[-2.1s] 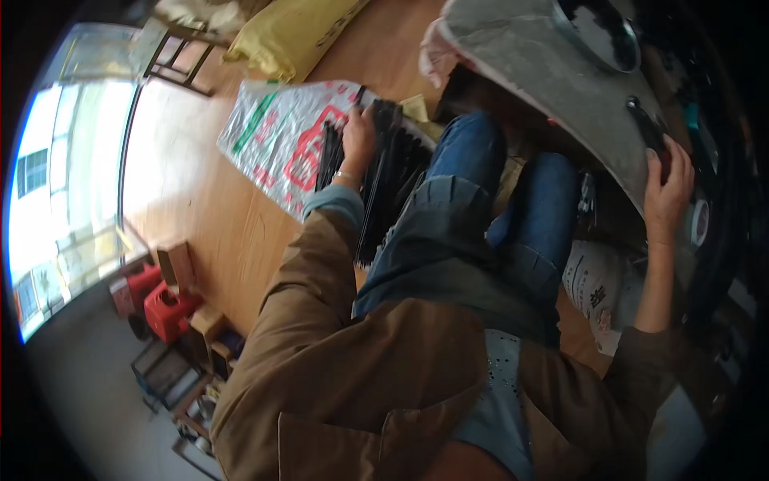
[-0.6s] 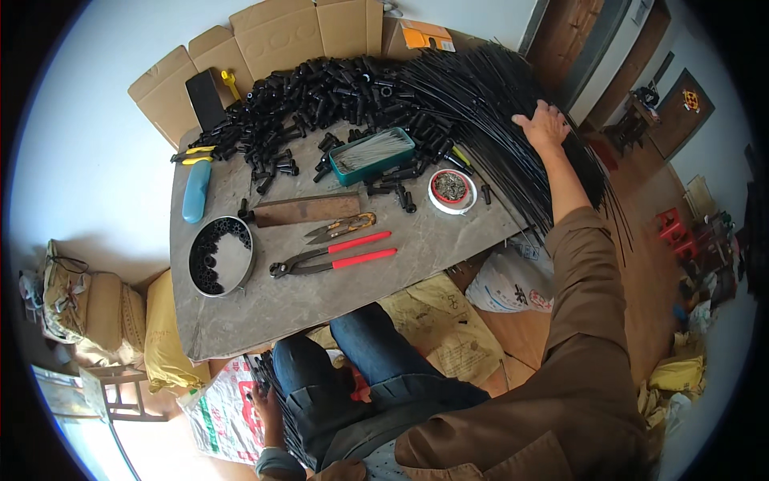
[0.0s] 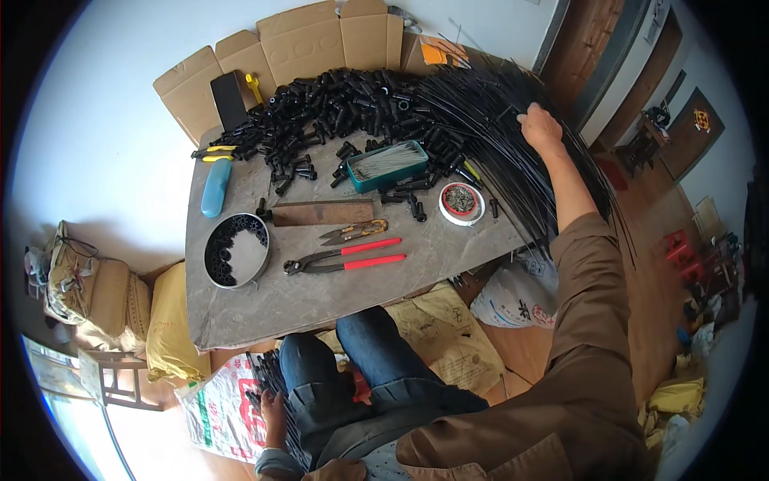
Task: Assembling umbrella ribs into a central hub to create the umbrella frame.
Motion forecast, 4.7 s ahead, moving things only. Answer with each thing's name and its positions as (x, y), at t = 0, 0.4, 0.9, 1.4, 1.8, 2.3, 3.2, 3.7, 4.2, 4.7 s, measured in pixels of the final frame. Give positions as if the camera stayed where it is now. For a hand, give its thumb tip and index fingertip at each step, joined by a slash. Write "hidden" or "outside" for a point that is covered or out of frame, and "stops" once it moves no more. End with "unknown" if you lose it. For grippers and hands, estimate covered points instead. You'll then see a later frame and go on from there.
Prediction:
bundle of black umbrella ribs: (529, 115) (538, 56) (398, 242) (339, 284) (336, 139) (317, 177) (329, 191) (356, 167) (364, 163) (337, 207)
left hand: (279, 394)/(267, 389) (284, 389)/(280, 384) (288, 384)/(283, 377) (287, 387)/(285, 380) (291, 382)/(290, 374) (271, 328)/(297, 316) (305, 149)/(332, 144) (346, 141)/(367, 136) (340, 125)/(364, 128) (331, 120)/(342, 151)
right hand: (523, 116)/(532, 117) (531, 57)/(538, 63) (380, 173)/(365, 181) (340, 336)/(340, 339) (316, 154)/(312, 166) (302, 204)/(302, 219) (379, 276)/(362, 276) (396, 233)/(392, 233) (416, 216)/(428, 220) (583, 163)/(566, 186)

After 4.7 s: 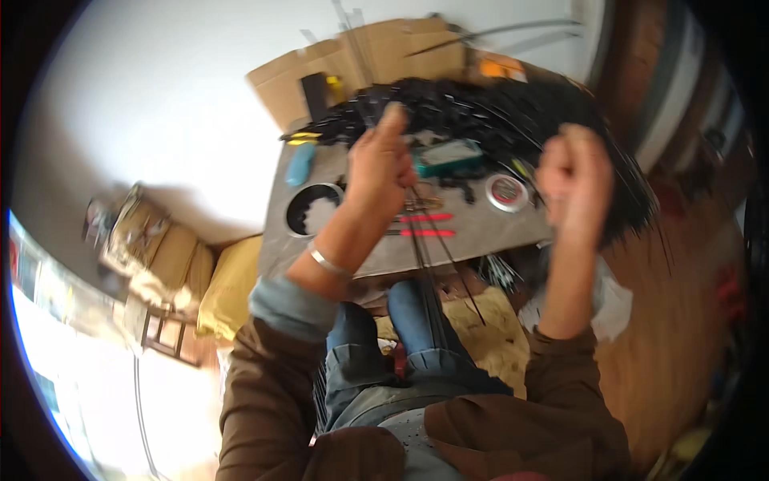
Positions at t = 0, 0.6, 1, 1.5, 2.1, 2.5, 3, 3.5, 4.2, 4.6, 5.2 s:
bundle of black umbrella ribs: (394, 168) (389, 151) (375, 153) (393, 141) (358, 149) (355, 144) (359, 140) (335, 175) (322, 189) (372, 242) (365, 238)
red-handled pincers: (411, 226) (411, 226) (411, 226) (411, 226) (411, 226) (411, 226) (411, 226) (400, 227) (445, 217) stops
single black umbrella rib: hidden hidden hidden (575, 177) (434, 152) (424, 147) hidden hidden hidden hidden hidden
left hand: (392, 108)/(400, 131) (389, 113)/(401, 118) (372, 99)/(398, 97) (404, 122)/(414, 109) (365, 123)/(380, 125) (357, 119)/(369, 119) (357, 113)/(370, 111) (341, 154)/(362, 140) (335, 205)/(360, 197) (382, 275)/(394, 270) (383, 265)/(370, 236)
right hand: (570, 133)/(559, 153) (443, 217)/(443, 217) (649, 268)/(634, 257) (555, 220)/(542, 222) (448, 235)/(431, 240) (464, 221)/(450, 231) (473, 267)/(468, 266) (415, 237)/(413, 216) (359, 183)/(354, 175) (396, 184)/(378, 157) (353, 176)/(334, 181)

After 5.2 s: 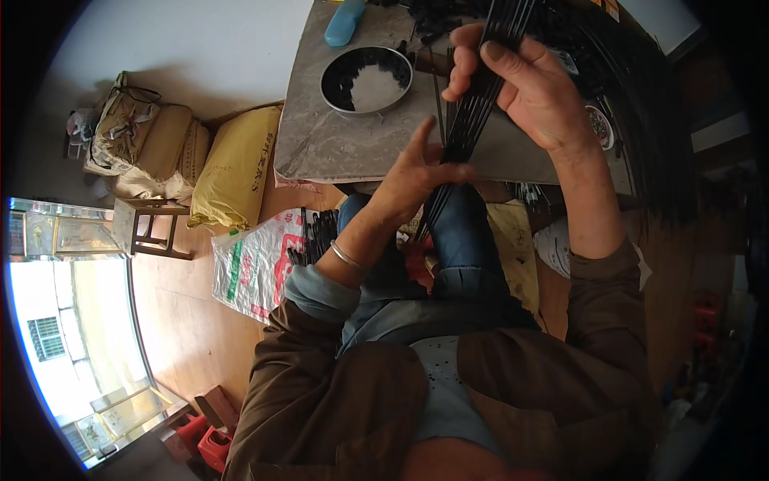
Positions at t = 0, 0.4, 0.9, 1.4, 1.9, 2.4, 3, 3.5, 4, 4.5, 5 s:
bundle of black umbrella ribs: (463, 132) (459, 136) (460, 136) (457, 121) (458, 107) (448, 99) (448, 97) (448, 95) (460, 99) (468, 106) (466, 108)
thin metal wire: hidden hidden hidden hidden (538, 61) (545, 17) (496, 66) (497, 67) (500, 71) (505, 76) (490, 71)
left hand: (468, 170)/(444, 124) (454, 195)/(463, 105) (449, 197)/(466, 115) (487, 121)/(506, 91) (480, 102)/(491, 88) (469, 89)/(481, 78) (468, 87)/(479, 77) (466, 88)/(478, 78) (482, 95)/(494, 82) (492, 108)/(505, 95) (486, 124)/(493, 86)
right hand: (494, 47)/(454, 42) (466, 114)/(444, 112) (452, 133)/(436, 137) (445, 135)/(431, 119) (552, 62)/(553, 61) (550, 25)/(553, 28) (528, 88)/(530, 73) (527, 86)/(529, 70) (528, 82)/(531, 69) (527, 85)/(532, 72) (500, 91)/(516, 74)

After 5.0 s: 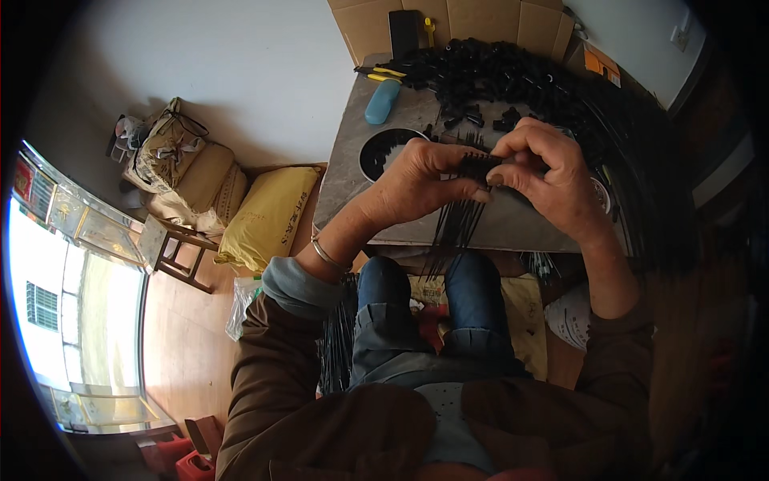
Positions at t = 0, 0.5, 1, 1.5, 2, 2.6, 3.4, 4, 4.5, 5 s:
bundle of black umbrella ribs: (469, 186) (464, 189) (462, 190) (461, 190) (464, 198) (471, 209) (469, 213) (469, 214) hidden hidden
thin metal wire: (485, 158) (475, 159) (471, 154) (466, 152) hidden hidden (557, 161) (576, 152) hidden hidden
left hand: (484, 198)/(491, 168) (481, 201)/(486, 175) (476, 205)/(476, 181) (476, 205)/(474, 180) (486, 233)/(489, 195) (471, 255)/(473, 189) stops
right hand: (493, 172)/(505, 158) (487, 170)/(497, 164) (487, 162)/(496, 160) (479, 165)/(494, 159) (457, 174)/(458, 144) (554, 90)/(549, 88) (515, 122)/(513, 119) (493, 140)/(489, 136) stops

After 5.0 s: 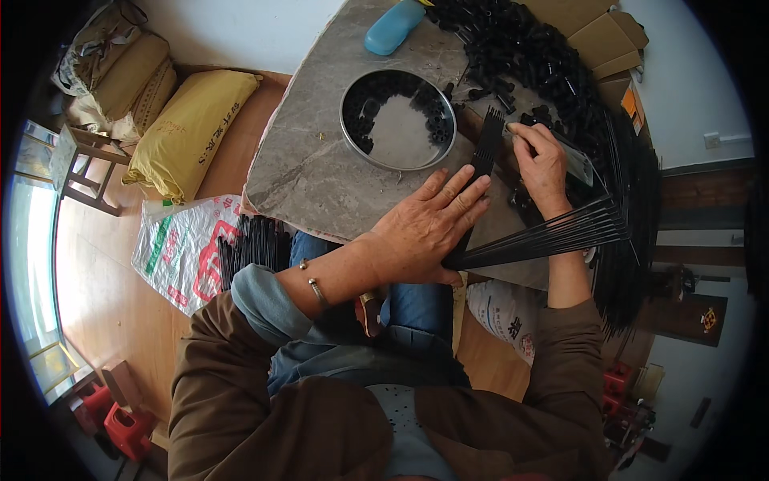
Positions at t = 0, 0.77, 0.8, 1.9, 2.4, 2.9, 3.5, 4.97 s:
bundle of black umbrella ribs: hidden hidden hidden hidden hidden (466, 225) (456, 246) (457, 249)
thin metal wire: (501, 124) (502, 124) (502, 125) (510, 126) (504, 122) (540, 138) (572, 155) hidden
right hand: (520, 137)/(515, 126) (520, 138)/(516, 127) (520, 138)/(516, 127) (530, 134)/(525, 122) (521, 130)/(519, 122) (570, 130)/(570, 124) (585, 163)/(586, 159) unknown

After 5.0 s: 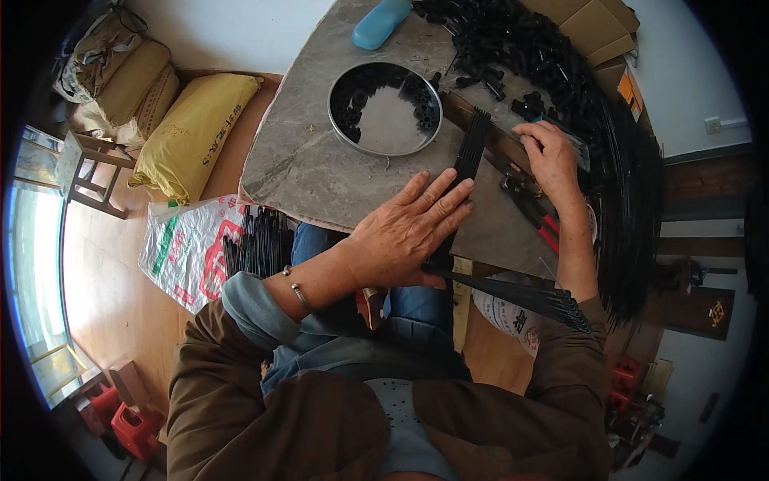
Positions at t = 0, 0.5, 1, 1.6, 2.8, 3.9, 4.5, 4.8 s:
bundle of black umbrella ribs: (449, 234) hidden hidden hidden (403, 195) hidden (343, 228) (373, 265)

